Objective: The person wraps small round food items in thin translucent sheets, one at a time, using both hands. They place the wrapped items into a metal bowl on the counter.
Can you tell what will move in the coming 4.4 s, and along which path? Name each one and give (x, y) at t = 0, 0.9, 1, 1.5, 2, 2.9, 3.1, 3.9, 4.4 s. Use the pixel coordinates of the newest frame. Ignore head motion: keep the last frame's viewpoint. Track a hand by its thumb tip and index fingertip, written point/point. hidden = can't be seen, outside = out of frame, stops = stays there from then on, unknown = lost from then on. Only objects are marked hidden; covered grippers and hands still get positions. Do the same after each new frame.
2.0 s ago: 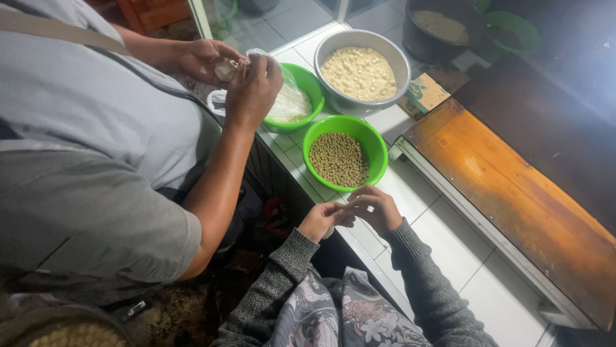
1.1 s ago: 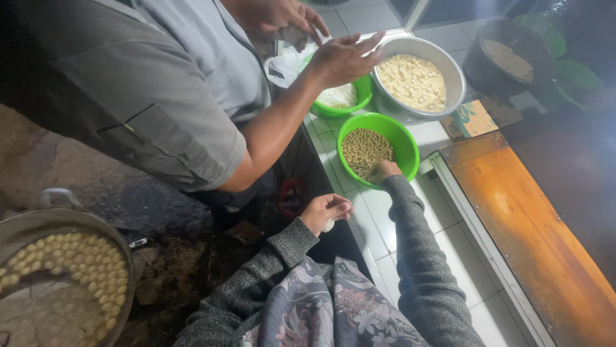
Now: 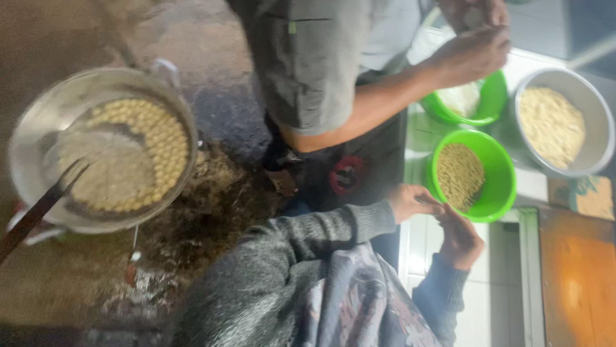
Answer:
white dough lump: hidden (374, 213) (390, 216) (335, 211) (78, 310) outside (26, 330) (37, 344) (50, 324)
wire skimmer with wooden handle: (59, 191) (59, 191) (59, 191) (59, 191) (59, 191) (133, 188) (162, 164) (173, 159) (148, 174)
left hand: (439, 214)/(435, 207) (381, 175)/(405, 191) (394, 176)/(423, 189) (322, 169)/(359, 172) (42, 291)/(51, 282) outside outside outside (9, 314)/(13, 313)
right hand: (442, 217)/(447, 207) (593, 223)/(566, 177) (566, 243)/(544, 191) (337, 220)/(391, 199) (119, 230)/(120, 219) (113, 270)/(134, 261) (188, 243)/(195, 210) (195, 201)/(190, 178) (228, 243)/(207, 208)

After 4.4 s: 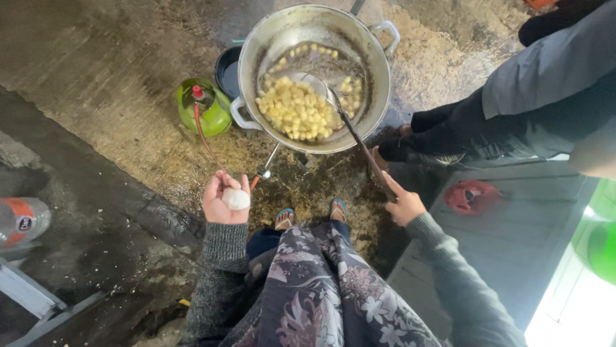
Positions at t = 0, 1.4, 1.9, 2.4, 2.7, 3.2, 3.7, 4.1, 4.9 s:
white dough lump: (236, 200) (238, 211) (244, 214) (254, 208) (251, 207) (219, 230) (187, 252) (314, 180) (468, 225)
wire skimmer with wooden handle: (344, 116) (333, 104) (328, 103) (336, 132) (351, 118) (336, 66) (276, 82) (306, 86) hidden
left hand: (214, 176)/(218, 177) (201, 195)/(214, 189) (215, 196)/(225, 192) (229, 185)/(238, 185) (227, 187)/(233, 186) (190, 214)/(192, 214) (147, 242)/(149, 232) (319, 163)/(319, 137) (528, 258)/(526, 256)
right hand: (388, 207)/(384, 169) (343, 183)/(345, 150) (339, 185)/(341, 152) (354, 222)/(361, 186) (374, 220)/(380, 179) (296, 142)/(325, 117) (204, 135)/(215, 119) (320, 175)/(317, 169) (550, 295)/(564, 292)

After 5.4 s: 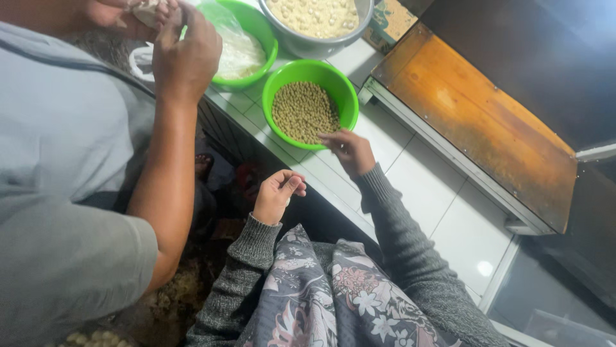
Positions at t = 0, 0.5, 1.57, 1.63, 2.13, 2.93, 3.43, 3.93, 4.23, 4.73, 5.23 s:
white dough lump: (287, 201) (293, 152) (310, 155) (310, 156) (306, 157) (300, 158) (325, 148) (298, 152) (283, 154) (279, 138) (293, 143)
small flattened dough wrapper: (294, 179) (299, 122) (321, 124) (323, 126) (316, 135) hidden hidden hidden hidden hidden hidden
small flattened dough wrapper: hidden hidden hidden hidden hidden hidden hidden (313, 141) (295, 132) (287, 106) (300, 112)
left hand: (301, 177)/(306, 178) (298, 129)/(300, 122) (307, 117)/(302, 116) (304, 116)/(298, 116) (298, 112)/(295, 111) (294, 123)/(308, 126) (329, 145)/(335, 136) (314, 142)/(313, 145) (297, 130)/(302, 131) (182, 20)/(180, 13) (163, 20)/(160, 11)
right hand: (326, 149)/(320, 140) (312, 128)/(313, 126) (327, 131)/(329, 122) (328, 131)/(332, 121) (328, 141)/(326, 129) (327, 25)/(324, 32) (336, 147)/(333, 138) (336, 148)/(336, 136) (306, 107)/(301, 99) (310, 125)/(311, 119) (325, 130)/(324, 124)

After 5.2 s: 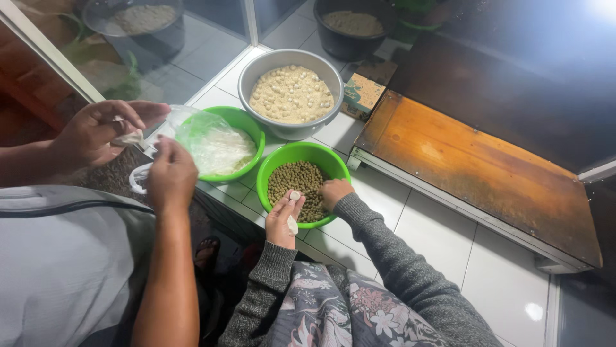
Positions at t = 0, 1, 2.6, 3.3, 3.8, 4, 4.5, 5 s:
white dough lump: (293, 226) (304, 232) (304, 221) (327, 231) (302, 228) (292, 227) (287, 222) (301, 226)
small flattened dough wrapper: (295, 195) (308, 200) hidden hidden hidden hidden hidden hidden
small flattened dough wrapper: hidden hidden hidden (334, 215) (308, 201) (302, 205) (295, 196) (302, 198)
left hand: (159, 144)/(157, 137) (304, 207)/(308, 200) (289, 191)/(290, 181) (332, 217)/(332, 214) (308, 204)/(313, 204) (301, 210)/(305, 207) (289, 98)/(286, 105) (298, 200)/(299, 196)
right hand: (322, 202)/(321, 196) (314, 204)/(314, 195) (321, 210)/(320, 200) (338, 220)/(336, 214) (316, 199)/(312, 194) (299, 202)/(299, 198) (304, 199)/(307, 192) (319, 198)/(319, 191)

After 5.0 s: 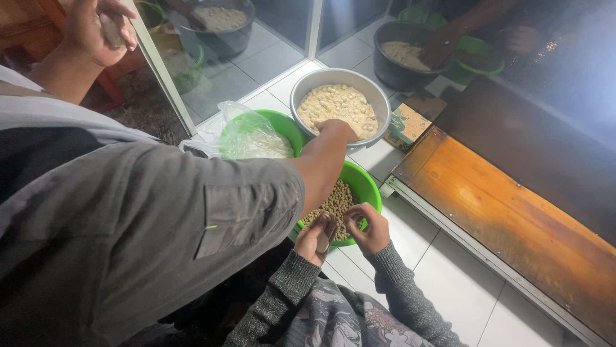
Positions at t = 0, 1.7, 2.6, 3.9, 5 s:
white dough lump: (322, 243) (320, 246) (320, 250) (308, 233) hidden
small flattened dough wrapper: hidden hidden (340, 228) (312, 204) (337, 214)
left hand: (325, 217)/(327, 213) (337, 155)/(335, 146) (335, 126)/(340, 103) (308, 207)/(310, 201) (333, 218)/(338, 211)
right hand: (347, 220)/(349, 213) (345, 195)/(346, 181) (349, 235)/(351, 229) (329, 236)/(331, 232) (342, 218)/(344, 210)

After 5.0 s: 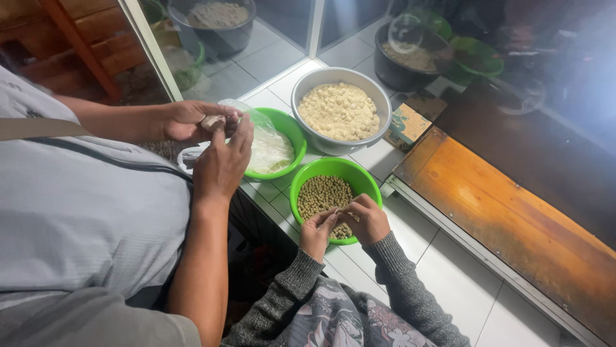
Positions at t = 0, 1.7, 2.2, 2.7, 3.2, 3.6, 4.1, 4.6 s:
white dough lump: hidden (340, 229) (328, 234) (316, 238) (312, 236) (326, 243) (321, 241) (316, 238)
small flattened dough wrapper: hidden hidden (344, 233) (327, 218) (326, 209) (333, 214) (338, 216) hidden
left hand: (333, 216)/(337, 209) (278, 162)/(281, 139) (226, 132)/(236, 120) (224, 126)/(228, 123) (248, 112)/(261, 102) (197, 111)/(208, 107) (224, 125)/(236, 122) (305, 195)/(324, 192)
right hand: (342, 217)/(344, 208) (351, 240)/(349, 229) (351, 237)/(352, 232) (327, 220)/(326, 209) (323, 217)/(320, 209) (339, 218)/(342, 209) (337, 226)/(337, 217) (327, 235)/(324, 230)

